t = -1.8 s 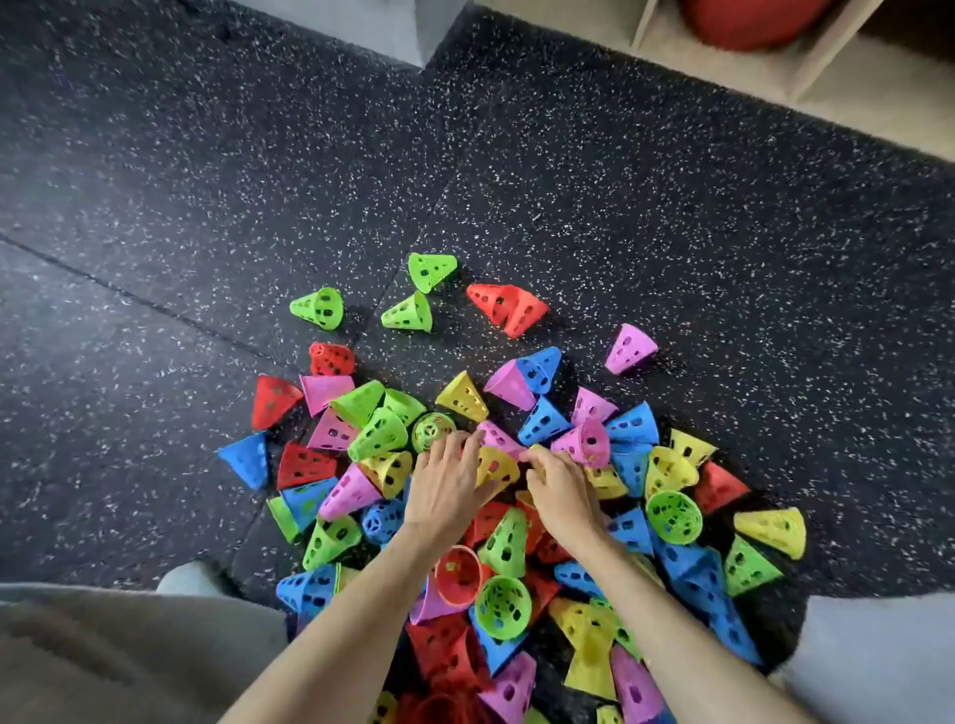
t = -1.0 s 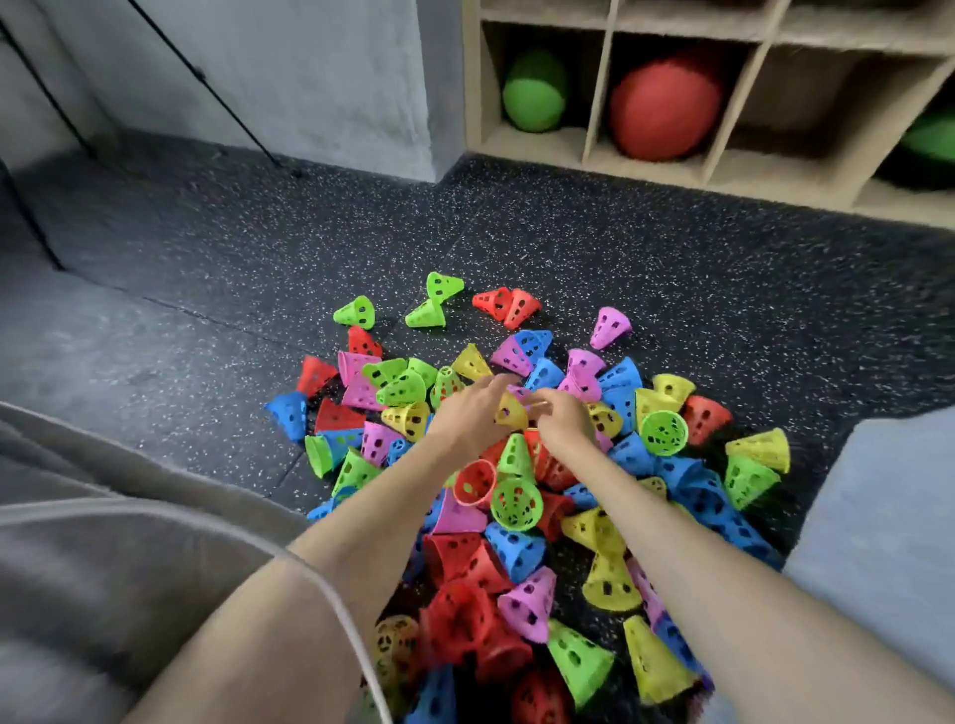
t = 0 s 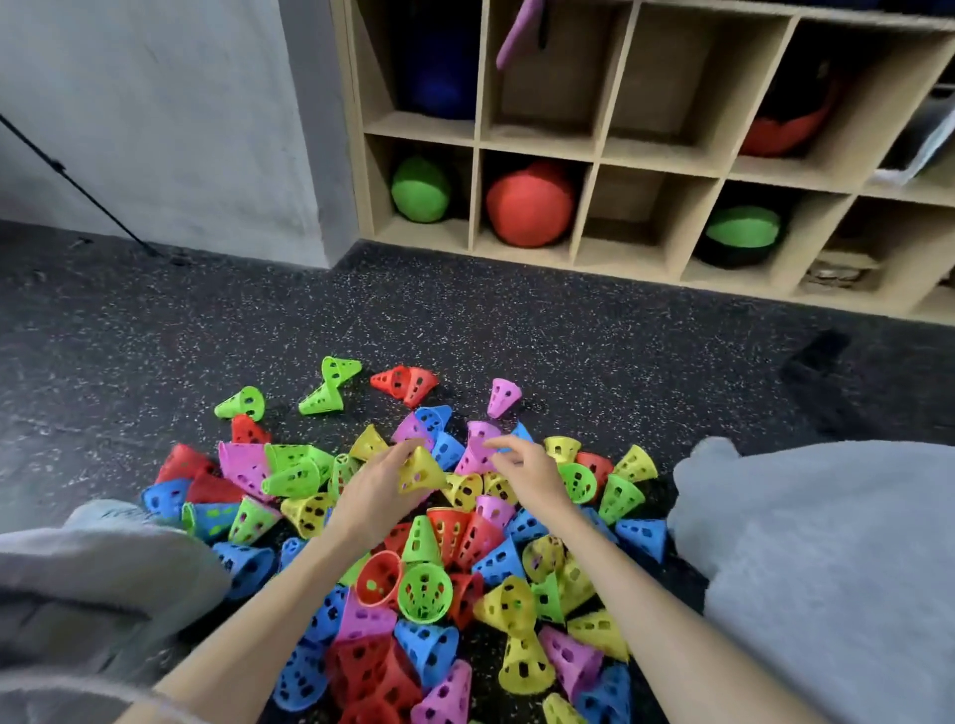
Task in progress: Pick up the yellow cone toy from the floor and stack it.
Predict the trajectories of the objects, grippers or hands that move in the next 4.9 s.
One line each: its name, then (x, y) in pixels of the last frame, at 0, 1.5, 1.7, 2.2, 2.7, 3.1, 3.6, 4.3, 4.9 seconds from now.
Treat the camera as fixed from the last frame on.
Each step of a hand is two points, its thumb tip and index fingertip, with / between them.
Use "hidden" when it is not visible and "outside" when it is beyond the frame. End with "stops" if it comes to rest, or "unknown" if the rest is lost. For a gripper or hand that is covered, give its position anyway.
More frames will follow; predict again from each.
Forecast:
yellow perforated cone: (421, 472) (436, 488) (438, 487) (438, 491) (431, 492) (424, 498) (410, 508) (419, 520) (400, 539)
yellow perforated cone: (500, 487) (500, 487) (500, 487) (497, 487) (500, 464) (446, 485) hidden hidden hidden
left hand: (430, 489)/(420, 436) (447, 499)/(431, 460) (448, 500)/(431, 460) (443, 510)/(432, 468) (440, 512)/(424, 470) (435, 519)/(415, 477) (422, 533)/(409, 487) (332, 554)/(335, 545) (330, 569)/(332, 543)
right hand: (497, 455)/(480, 446) (508, 472)/(492, 461) (521, 480)/(501, 470) (511, 485)/(499, 472) (522, 458)/(520, 444) (460, 488)/(455, 474) (437, 511)/(434, 500) (441, 517)/(444, 507) (421, 535)/(425, 522)

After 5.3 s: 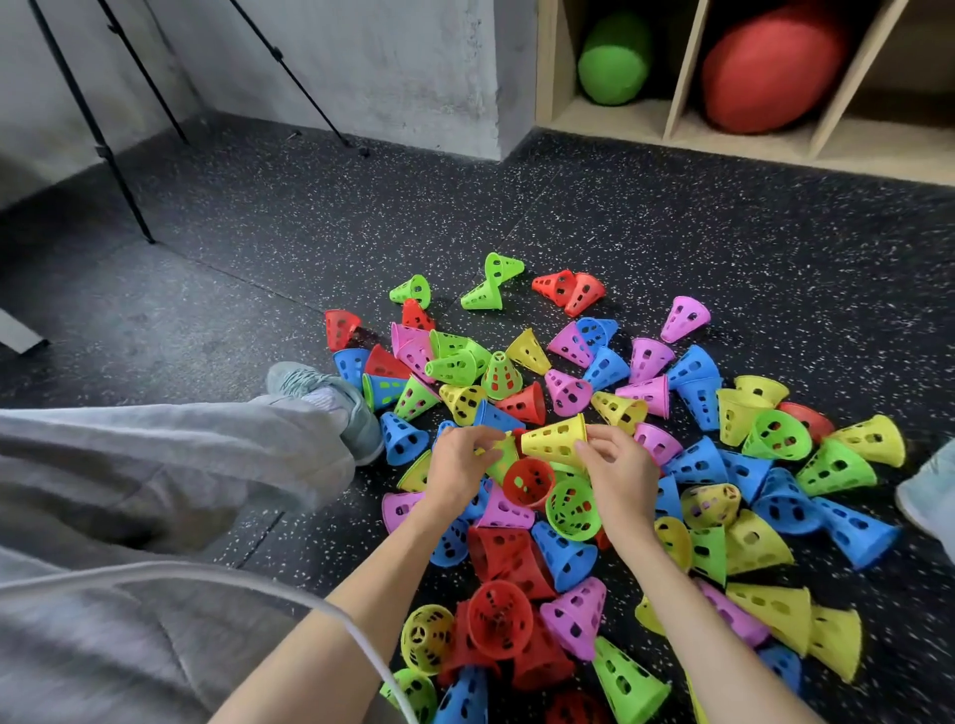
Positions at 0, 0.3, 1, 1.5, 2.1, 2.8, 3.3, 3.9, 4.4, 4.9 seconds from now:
yellow perforated cone: (555, 440) (563, 433) (584, 375) (578, 404) (646, 331) (654, 386) (645, 397) (620, 397) (604, 389) (637, 389)
yellow perforated cone: (501, 457) (501, 446) (557, 416) hidden hidden hidden hidden hidden hidden hidden
yellow perforated cone: (739, 415) (739, 415) (739, 415) (739, 415) (739, 415) (739, 416) (724, 381) (640, 386) hidden hidden
left hand: (498, 454)/(501, 436) (501, 429)/(501, 420) (548, 393)/(559, 392) (574, 390)/(585, 355) (654, 318)/(654, 295) (665, 373)/(647, 355) (658, 386)/(636, 365) (639, 388)/(612, 366) (626, 397)/(604, 365) (625, 408)/(609, 370)
right hand: (580, 442)/(584, 432) (588, 434)/(591, 426) (614, 381)/(611, 365) (609, 394)/(592, 380) (688, 309)/(664, 310) (733, 402)/(720, 378) (751, 361)/(743, 336) (653, 371)/(646, 346) (617, 383)/(614, 359) (654, 379)/(657, 353)

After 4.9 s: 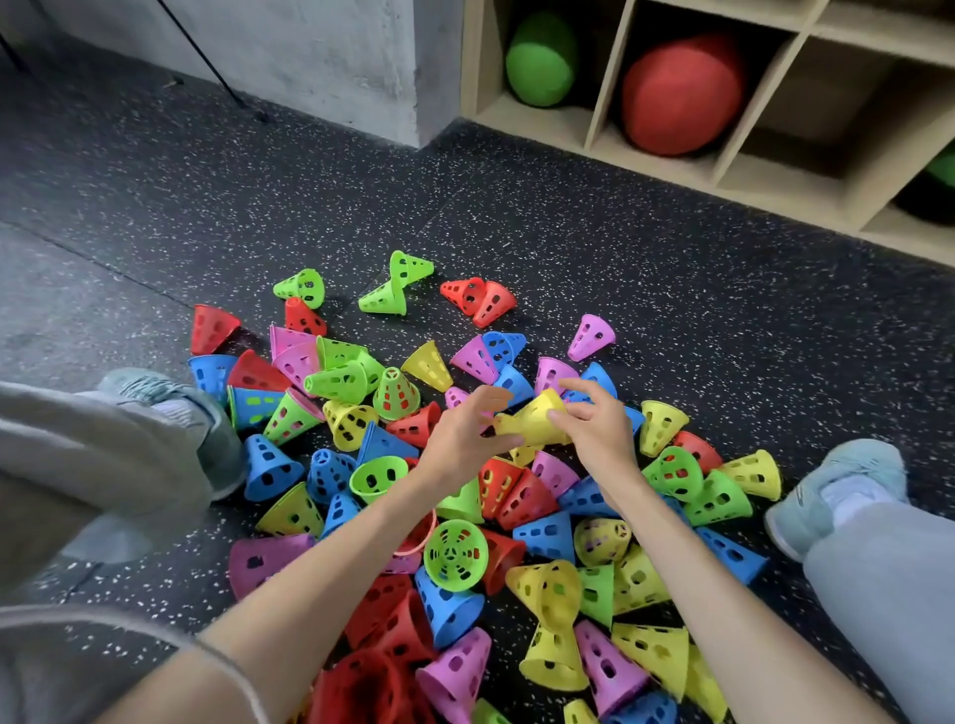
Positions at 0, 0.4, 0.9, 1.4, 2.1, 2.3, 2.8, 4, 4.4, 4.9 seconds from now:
yellow perforated cone: (534, 419) (570, 429) (577, 428) (578, 419) (550, 434) (548, 439) (540, 430) (545, 436) (538, 437) (521, 428)
yellow perforated cone: (524, 452) (518, 435) (522, 435) (544, 422) hidden hidden hidden hidden hidden hidden
yellow perforated cone: (660, 425) (660, 425) (660, 425) (660, 425) (660, 425) (660, 425) (660, 425) (644, 381) (570, 384) (530, 417)
left hand: (521, 440)/(507, 396) (523, 456)/(527, 414) (530, 448)/(532, 415) (561, 427)/(552, 396) (575, 450)/(560, 395) (577, 455)/(562, 399) (564, 437)/(535, 404) (565, 445)/(535, 404) (562, 450)/(523, 395) (546, 447)/(508, 382)
right hand: (551, 410)/(556, 382) (590, 415)/(596, 396) (597, 416)/(600, 397) (591, 411)/(599, 391) (571, 437)/(566, 423) (569, 440)/(564, 426) (638, 402)/(627, 381) (677, 373)/(660, 355) (602, 372)/(584, 361) (551, 412)/(537, 405)

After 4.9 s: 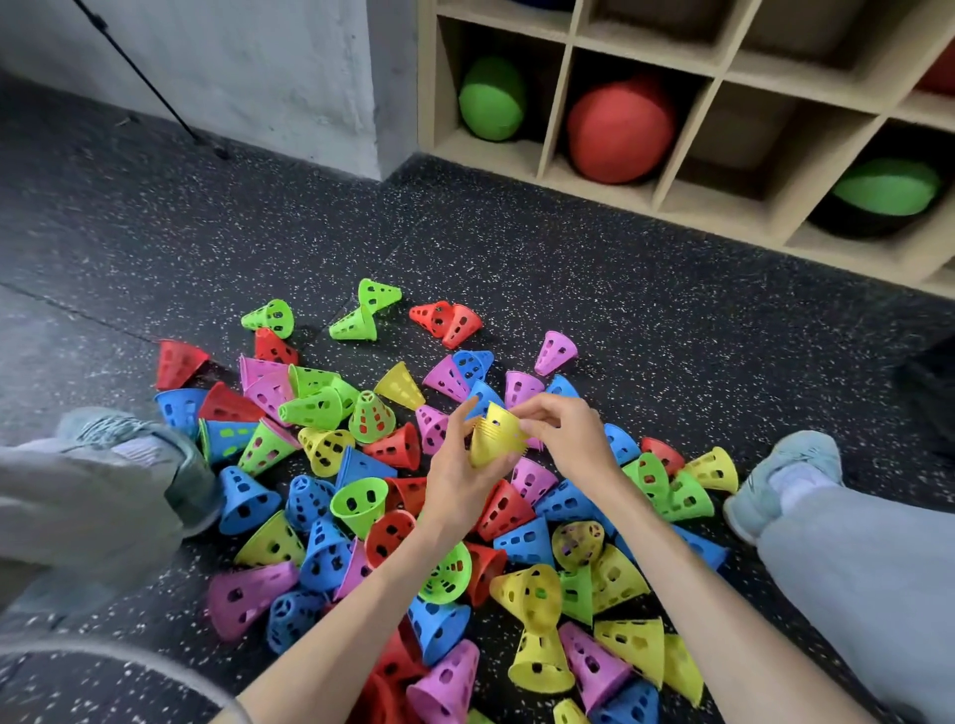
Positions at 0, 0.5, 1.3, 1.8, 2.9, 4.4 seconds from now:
yellow perforated cone: (495, 439) (498, 447) (553, 457) (547, 470) (557, 478) (531, 444)
yellow perforated cone: (712, 470) (712, 470) (709, 464) (707, 461) (617, 430) hidden
left hand: (520, 455)/(481, 396) (524, 460)/(504, 409) (576, 469)/(556, 426) (567, 480)/(547, 436) (578, 490)/(552, 441) (486, 425)/(472, 400)
right hand: (523, 422)/(509, 417) (521, 439)/(507, 433) (682, 435)/(660, 421) (704, 479)/(696, 458) (645, 422)/(646, 398) (545, 444)/(549, 410)

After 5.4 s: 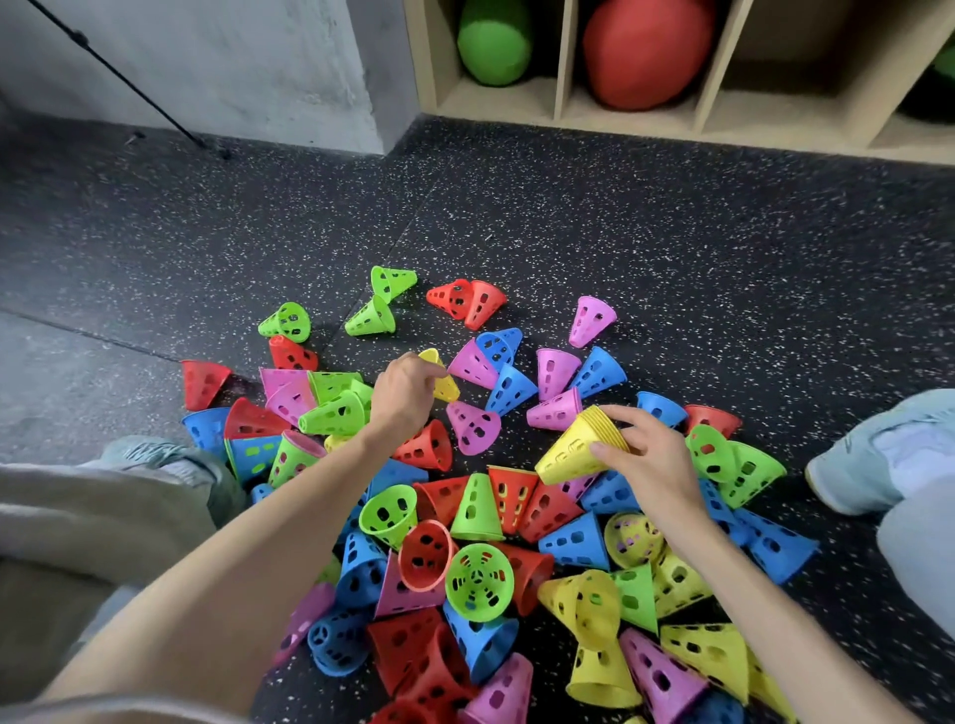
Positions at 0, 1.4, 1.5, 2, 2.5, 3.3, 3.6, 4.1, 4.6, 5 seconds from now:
yellow perforated cone: (582, 445) (650, 408) (646, 411) (616, 426) (598, 456) (617, 520) (618, 525) (631, 534) (635, 521) (654, 515)
yellow perforated cone: (439, 376) (579, 438) (583, 436) hidden hidden hidden hidden hidden hidden hidden
yellow perforated cone: (679, 584) (679, 584) (679, 584) (679, 584) (679, 584) (679, 584) (679, 584) (693, 586) (684, 468) (669, 501)
left hand: (421, 379)/(442, 373) (595, 424)/(594, 424) (603, 434)/(596, 417) (622, 445)/(608, 381) (628, 455)/(622, 397) (654, 524)/(628, 478) (647, 529)/(621, 482) (654, 541)/(632, 492) (669, 534)/(627, 468) (688, 554)/(633, 451)
right hand: (593, 445)/(595, 412) (662, 413)/(672, 366) (653, 415)/(658, 370) (628, 438)/(626, 395) (626, 448)/(609, 420) (744, 538)/(719, 523) (705, 584)/(676, 565) (714, 582)/(685, 568) (708, 476)/(700, 416) (681, 512)/(668, 479)

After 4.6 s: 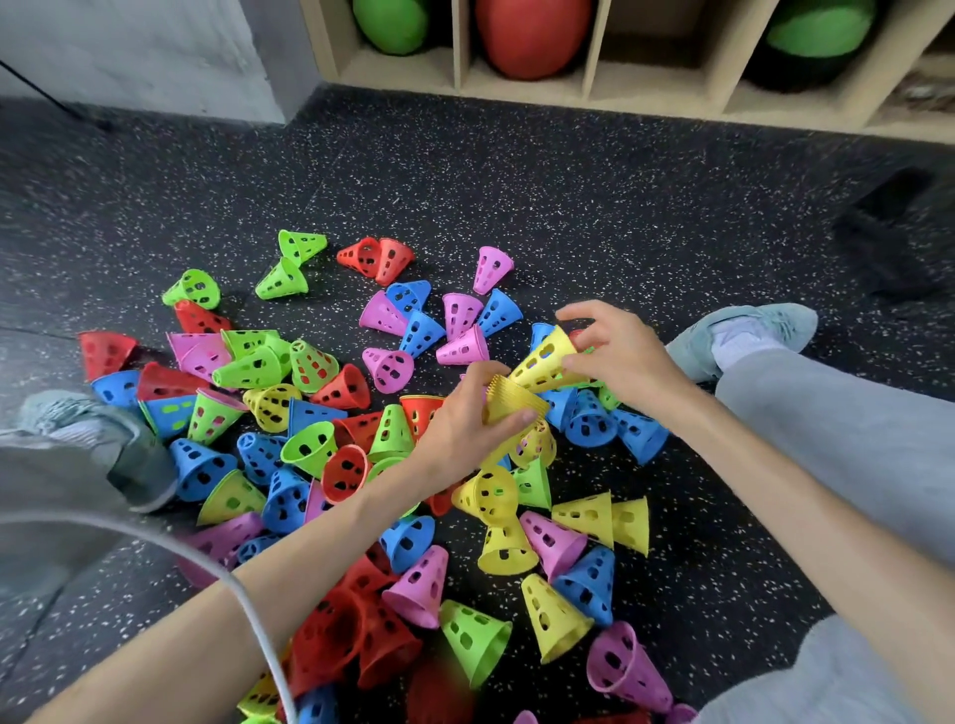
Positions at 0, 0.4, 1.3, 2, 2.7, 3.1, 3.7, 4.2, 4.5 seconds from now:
yellow perforated cone: (512, 409) (522, 398) (538, 418) (542, 419) (538, 399) (521, 405) (547, 429) (527, 453) (518, 456)
yellow perforated cone: (548, 363) (534, 388) hidden hidden hidden hidden hidden hidden hidden
yellow perforated cone: (488, 494) (488, 494) (488, 494) (492, 474) (504, 422) hidden hidden hidden hidden
left hand: (535, 412)/(506, 370) (547, 422)/(507, 353) (490, 506)/(499, 429) (504, 499)/(493, 441) (535, 431)/(504, 381) (544, 426)/(511, 369) (571, 455)/(557, 394) (547, 484)/(539, 425) (539, 486)/(532, 425)
right hand: (562, 363)/(555, 317) (540, 391)/(530, 367) (542, 404)/(551, 373) (544, 410)/(555, 382) (536, 397)/(547, 372) (536, 394)/(536, 377) (583, 425)/(565, 409) (631, 512)/(607, 482) (613, 519)/(592, 476)

